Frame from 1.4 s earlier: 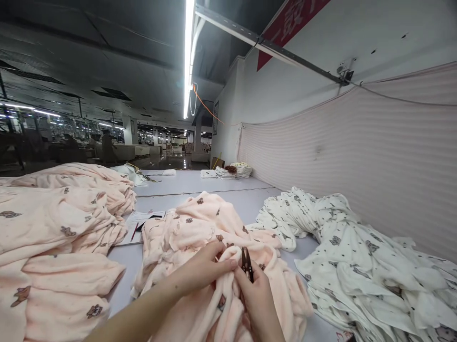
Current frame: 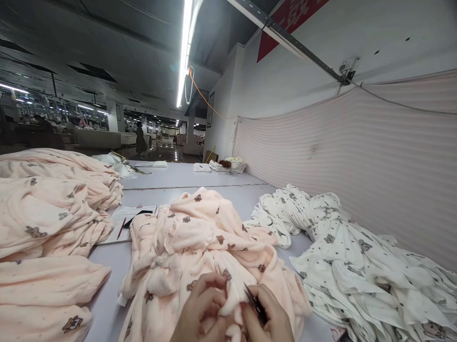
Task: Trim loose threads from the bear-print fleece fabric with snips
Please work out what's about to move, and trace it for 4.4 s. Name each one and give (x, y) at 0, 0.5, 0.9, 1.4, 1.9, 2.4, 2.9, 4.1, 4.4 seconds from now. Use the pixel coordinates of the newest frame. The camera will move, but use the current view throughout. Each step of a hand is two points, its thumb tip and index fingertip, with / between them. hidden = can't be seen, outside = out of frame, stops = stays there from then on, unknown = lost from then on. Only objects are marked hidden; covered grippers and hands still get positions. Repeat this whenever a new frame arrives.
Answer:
black thread snips: (256, 306) (250, 306) (251, 302) (292, 303) (261, 323) (244, 327) (238, 318) (229, 318) (270, 321)
bundle of pink bear-print fleece garments: (208, 261) (208, 263) (209, 263) (208, 267) (206, 264) (208, 267) (208, 266) (208, 269) (206, 271)
left hand: (231, 311)/(229, 314) (214, 280)/(211, 289) (217, 281)/(214, 293) (244, 283)/(243, 285) (248, 329)/(238, 332) (203, 309)/(199, 300) (190, 313)/(202, 301) (197, 341)/(214, 312) (190, 290)/(195, 291)
right hand: (243, 299)/(241, 305) (245, 308)/(242, 290) (247, 297)/(239, 288) (294, 310)/(286, 322) (247, 323)/(248, 310) (234, 328)/(227, 312) (231, 309)/(225, 312) (225, 321)/(218, 310) (255, 315)/(249, 310)

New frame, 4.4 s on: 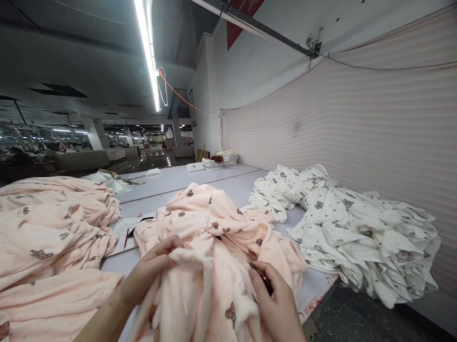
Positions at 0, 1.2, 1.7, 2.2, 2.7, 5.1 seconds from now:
black thread snips: (261, 276) (235, 319) (243, 315) (218, 306) (219, 309) (234, 311)
left hand: (188, 265)/(193, 266) (209, 319)/(215, 314) (201, 313)/(207, 305) (195, 300)/(203, 307) (202, 304)/(212, 313) (213, 293)/(219, 291)
right hand: (248, 273)/(244, 272) (225, 316)/(223, 300) (230, 302)/(227, 300) (218, 310)/(217, 294) (218, 311)/(217, 299) (229, 311)/(227, 295)

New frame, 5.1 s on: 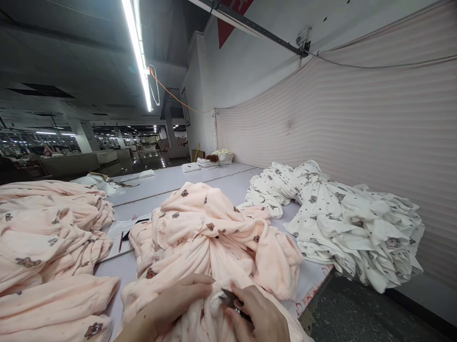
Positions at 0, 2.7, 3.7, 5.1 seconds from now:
black thread snips: (234, 303) hidden (279, 314) hidden
bundle of pink bear-print fleece garments: (210, 258) (207, 273) (199, 277) (180, 235)
left hand: (212, 287)/(218, 285) (232, 318)/(233, 315) (169, 263)/(165, 262) (165, 204)/(170, 208)

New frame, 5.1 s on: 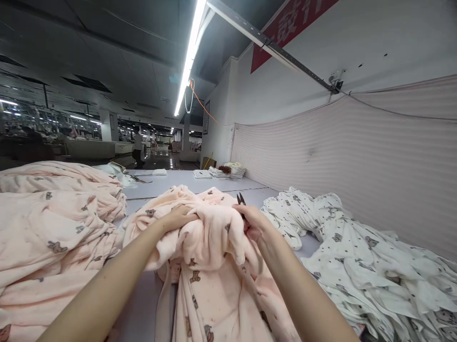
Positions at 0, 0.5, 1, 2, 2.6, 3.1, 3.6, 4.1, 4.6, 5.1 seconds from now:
black thread snips: hidden (257, 303) outside (293, 302) (259, 313) (254, 288) (254, 302) (277, 299) (275, 259) outside
bundle of pink bear-print fleece garments: (207, 253) (211, 278) (213, 299) (217, 263) (218, 260) (217, 256) (219, 255) (218, 258) (220, 261) (220, 275)
left hand: (197, 215)/(198, 220) (204, 250)/(209, 251) (222, 318)/(231, 295) (258, 287)/(265, 286) (216, 294)/(219, 296) (223, 279)/(217, 289) (225, 282)/(228, 279) (218, 262)/(221, 254) (237, 261)/(235, 243) (187, 243)/(193, 241)

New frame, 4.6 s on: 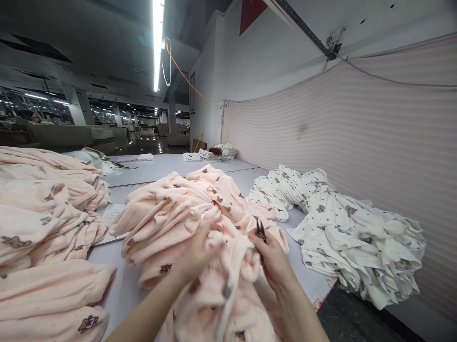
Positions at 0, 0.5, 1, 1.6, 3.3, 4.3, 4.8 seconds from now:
black thread snips: (261, 233) (249, 319) (266, 286) (281, 335) (276, 313) (279, 315) (274, 314)
bundle of pink bear-print fleece garments: (204, 239) (207, 251) (209, 254) (221, 262) (208, 256) (208, 254) (210, 252)
left hand: (222, 238)/(220, 221) (172, 225)/(178, 222) (249, 341)/(232, 312) (239, 338)/outside (206, 246)/(208, 246) (263, 330)/(252, 304) (246, 322)/(253, 309)
right hand: (249, 231)/(251, 235) (240, 328)/(239, 318) (257, 283)/(261, 301) (276, 341)/(267, 318) (265, 311)/(263, 308) (267, 311)/(270, 324) (269, 314)/(262, 306)

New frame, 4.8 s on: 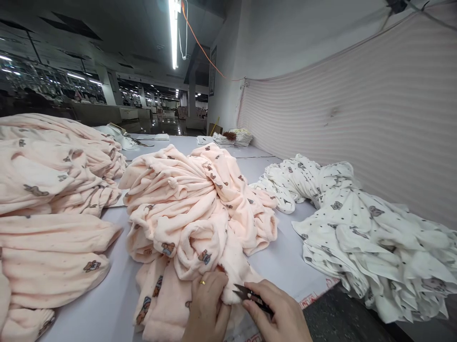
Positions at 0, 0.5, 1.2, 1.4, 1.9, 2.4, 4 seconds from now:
black thread snips: (253, 298) (256, 289) (246, 262) (249, 266) (263, 288) (238, 303) (246, 269)
bundle of pink bear-print fleece garments: (199, 228) (197, 227) (199, 218) (201, 221) (205, 228) stops
left hand: (223, 299)/(232, 288) (220, 302)/(231, 287) (226, 253)/(236, 258) (226, 253)/(237, 260) (239, 246)/(243, 248) (240, 244)/(241, 246) (218, 260)/(223, 271)
right hand: (247, 297)/(242, 288) (243, 297)/(242, 276) (248, 268)/(241, 255) (249, 264)/(241, 254) (244, 290)/(243, 271) (235, 307)/(228, 294) (238, 269)/(233, 266)

